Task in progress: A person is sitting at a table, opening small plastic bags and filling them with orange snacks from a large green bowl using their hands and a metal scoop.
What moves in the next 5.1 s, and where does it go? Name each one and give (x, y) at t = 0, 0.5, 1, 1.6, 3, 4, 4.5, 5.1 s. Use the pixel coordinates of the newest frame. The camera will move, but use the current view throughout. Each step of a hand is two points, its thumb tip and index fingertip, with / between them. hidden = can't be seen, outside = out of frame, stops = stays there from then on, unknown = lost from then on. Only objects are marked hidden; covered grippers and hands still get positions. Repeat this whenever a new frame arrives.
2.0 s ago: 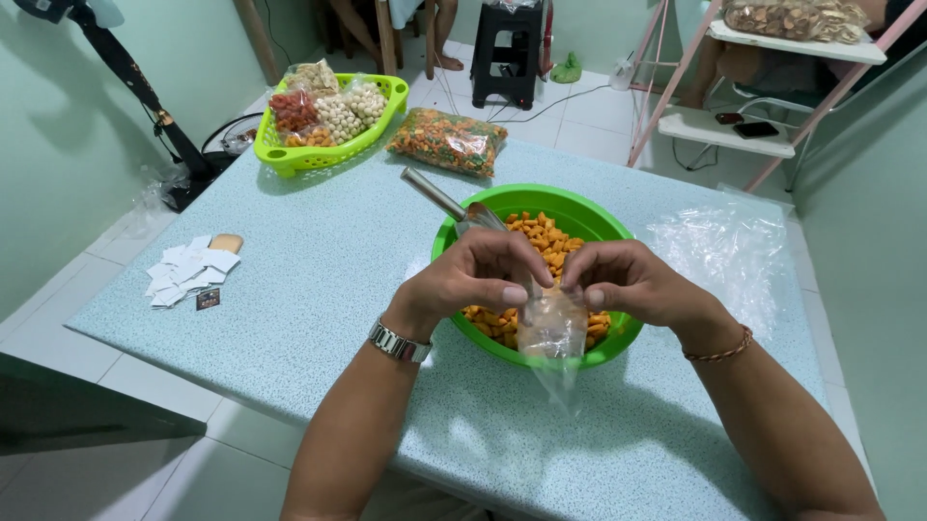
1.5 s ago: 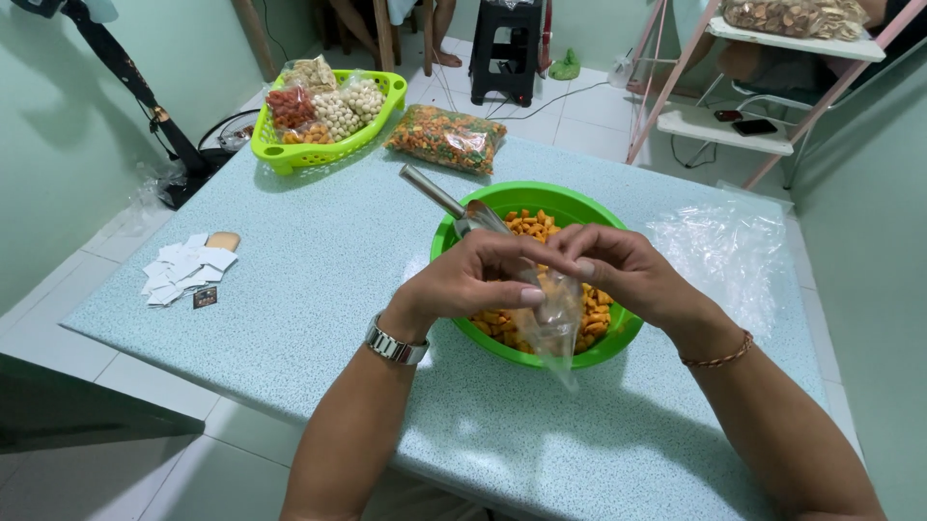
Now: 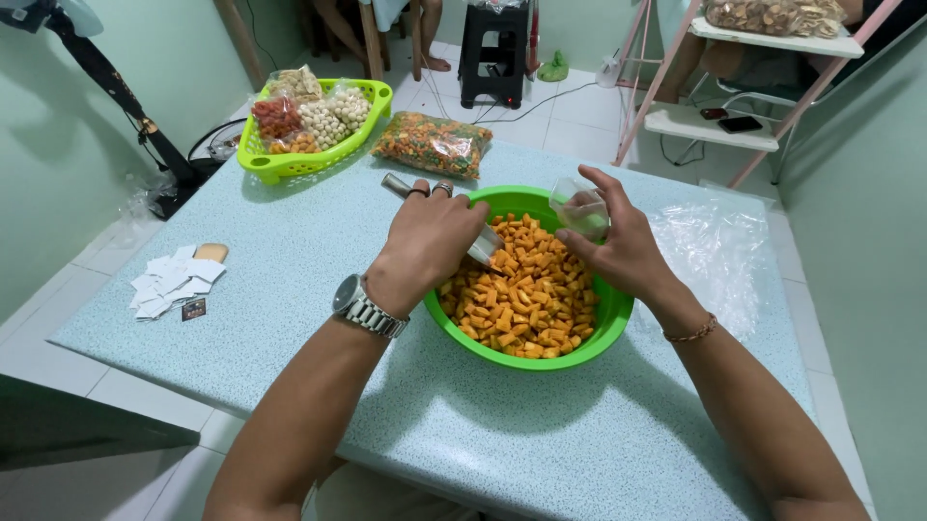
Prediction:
small clear plastic bag: (581, 211) (585, 213) (584, 211) (579, 212) (565, 231) (560, 245) (565, 243) (555, 250)
metal scoop: (466, 232) (471, 232) (495, 229) (500, 238) (465, 223) (473, 246) (481, 236) (476, 242)
left hand: (447, 243)/(475, 225) (437, 218)/(450, 220) (462, 233)/(466, 228) (477, 262)/(481, 233) (427, 242)/(437, 229) (467, 290)/(471, 219) (470, 279)/(470, 208) (466, 286)/(471, 215)
right hand: (558, 239)/(581, 170) (561, 237)/(584, 173) (561, 235)/(583, 174) (560, 238)/(582, 176) (557, 255)/(554, 191) (552, 266)/(541, 210) (548, 263)/(541, 215) (541, 269)/(531, 227)

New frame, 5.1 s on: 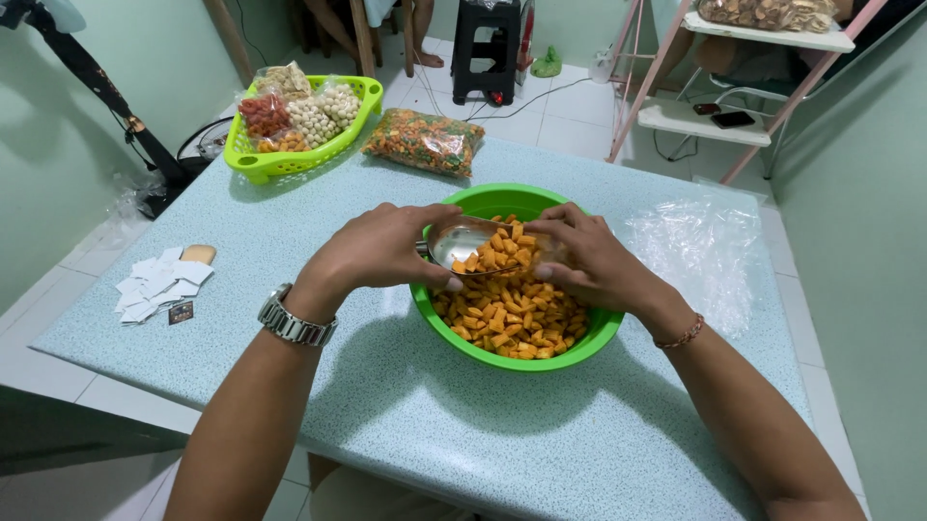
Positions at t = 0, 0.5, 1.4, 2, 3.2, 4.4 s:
metal scoop: (465, 246) (466, 250) (469, 245) (483, 247) (494, 229) (465, 233)
left hand: (457, 289)/(462, 216) (458, 296)/(465, 220) (462, 289)/(468, 211) (487, 282)/(485, 215) (498, 277)/(505, 201) (460, 269)/(455, 197)
right hand: (533, 271)/(523, 227) (543, 247)/(530, 198) (541, 253)/(526, 210) (544, 244)/(531, 204) (548, 285)/(533, 190) (541, 270)/(538, 191)

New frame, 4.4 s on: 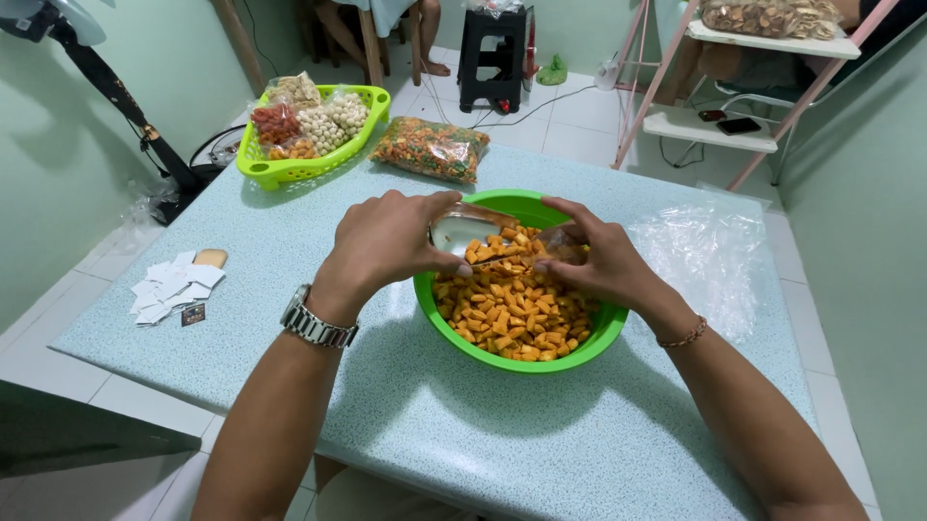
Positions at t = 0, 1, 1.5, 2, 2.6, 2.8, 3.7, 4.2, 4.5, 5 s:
small clear plastic bag: (556, 252) (547, 252) (555, 250) (541, 247) (548, 238) (550, 239) (541, 231) (542, 226) (535, 228) (556, 218)
metal scoop: (466, 234) (482, 241) (419, 257) stops
left hand: (462, 270)/(458, 201) (476, 266)/(464, 214) (538, 256)/(536, 256) (518, 226)/(516, 227) (534, 258)/(535, 206) (520, 246)/(530, 197) (540, 226)/(528, 179) (540, 233)/(510, 172) (525, 223)/(518, 184) (487, 219)/(473, 188)
right hand: (542, 272)/(539, 195) (552, 265)/(535, 204) (548, 258)/(533, 207) (542, 277)/(534, 212) (552, 265)/(546, 192) (553, 269)/(548, 190) (536, 261)/(539, 192) (536, 256)/(529, 224) (539, 235)/(522, 222) (544, 247)/(540, 207)

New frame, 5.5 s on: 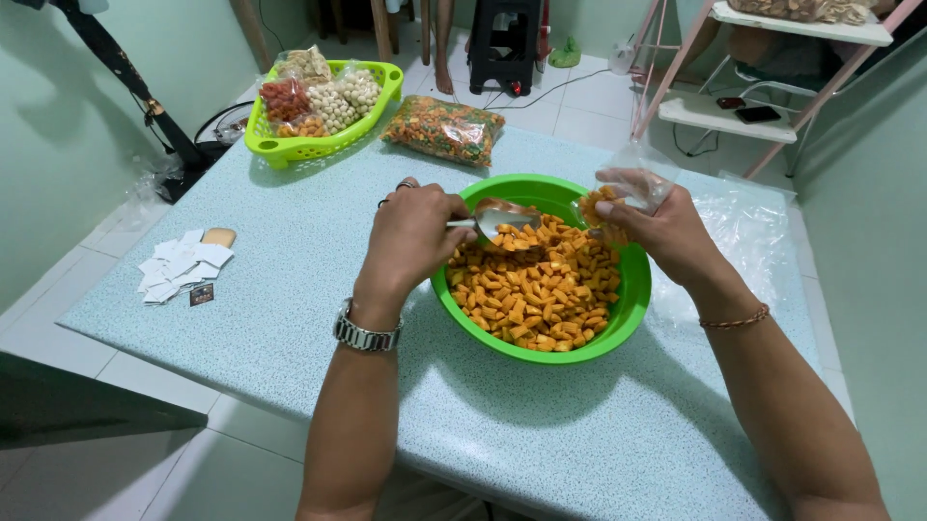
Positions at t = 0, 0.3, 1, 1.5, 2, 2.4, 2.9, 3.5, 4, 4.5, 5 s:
small clear plastic bag: (620, 198) (617, 195) (608, 207) (578, 243) (579, 229) (577, 235) stops
metal scoop: (492, 223) (482, 220) (477, 200) (478, 200) (463, 179) (494, 186) (498, 182) stops
left hand: (466, 239)/(467, 226) (465, 219)/(446, 194) (436, 160)/(436, 163) (424, 152)/(427, 158) (390, 141)/(394, 146) (424, 150)/(426, 145) (439, 147)/(439, 135) (438, 145)/(440, 129) (436, 147)/(440, 130) stops
right hand: (596, 209)/(600, 174) (596, 208)/(602, 172) (598, 208)/(595, 179) (559, 273)/(546, 226) (564, 250)/(561, 211) (559, 253)/(563, 226) (556, 257)/(556, 223) (560, 252)/(558, 225) (555, 252)/(559, 235) stops

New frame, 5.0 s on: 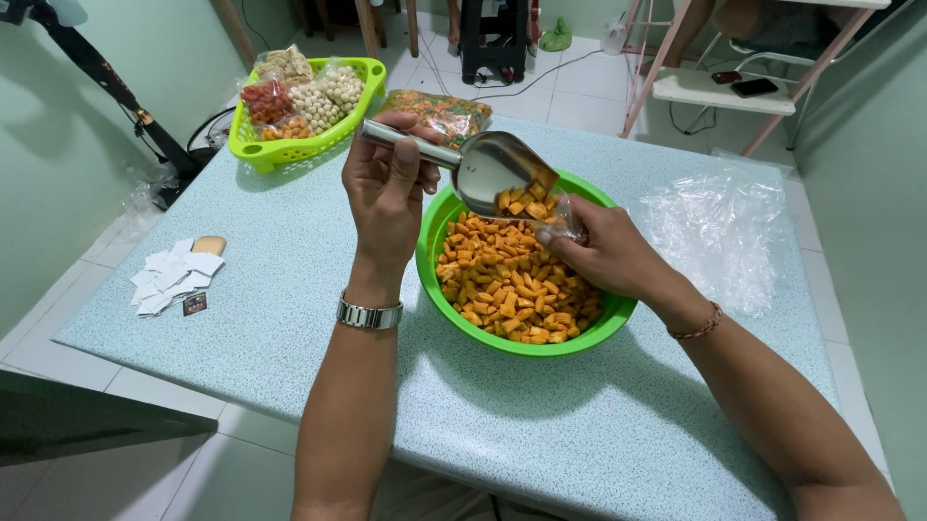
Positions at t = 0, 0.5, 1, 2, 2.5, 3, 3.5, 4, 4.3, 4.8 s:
left hand: (403, 143)/(410, 123) (401, 142)/(406, 123) (396, 140)/(403, 123) (390, 137)/(397, 121) (384, 135)/(390, 123) stops
right hand: (543, 237)/(549, 222) (545, 239)/(548, 219) (544, 237)/(548, 221) (555, 227)/(549, 191) stops

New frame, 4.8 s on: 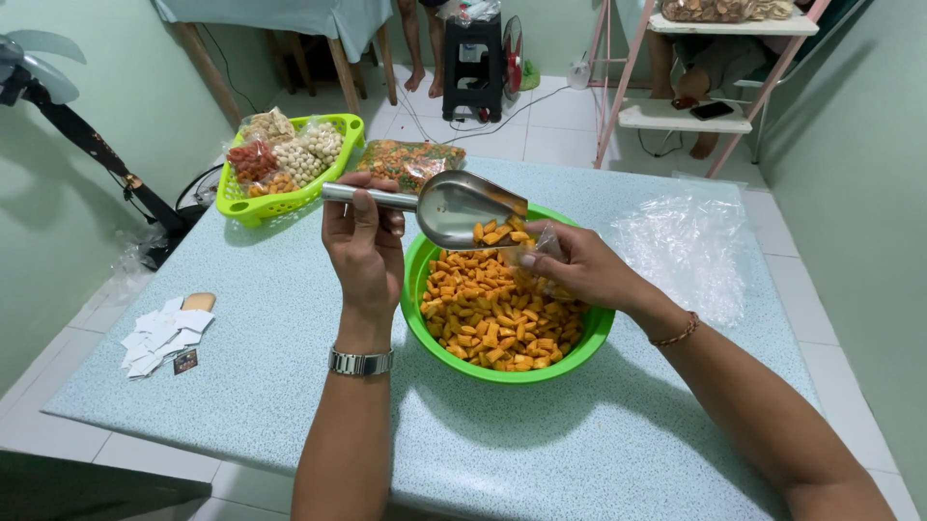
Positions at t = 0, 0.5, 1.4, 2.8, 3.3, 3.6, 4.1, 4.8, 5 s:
small clear plastic bag: (539, 262) (544, 250) (560, 220) (538, 243) (515, 241) (508, 239) (498, 257) (508, 266) (508, 266)
metal scoop: (442, 207) (429, 198) (441, 232) (382, 234) stops
left hand: (356, 191)/(362, 178) (341, 187)/(351, 182) (380, 196)/(382, 199) (526, 256)/(503, 241) (498, 226)/(495, 246) (511, 243)/(486, 223) (485, 238)/(446, 172) (490, 248)/(474, 186) (473, 238)/(434, 169)
right hand: (528, 260)/(517, 231) (537, 230)/(518, 233) (541, 250)/(534, 188) (518, 282)/(510, 226) (518, 261)/(508, 235) (517, 272)/(506, 242) (511, 290)/(504, 269) (497, 293)/(495, 288) (494, 288)/(496, 291)

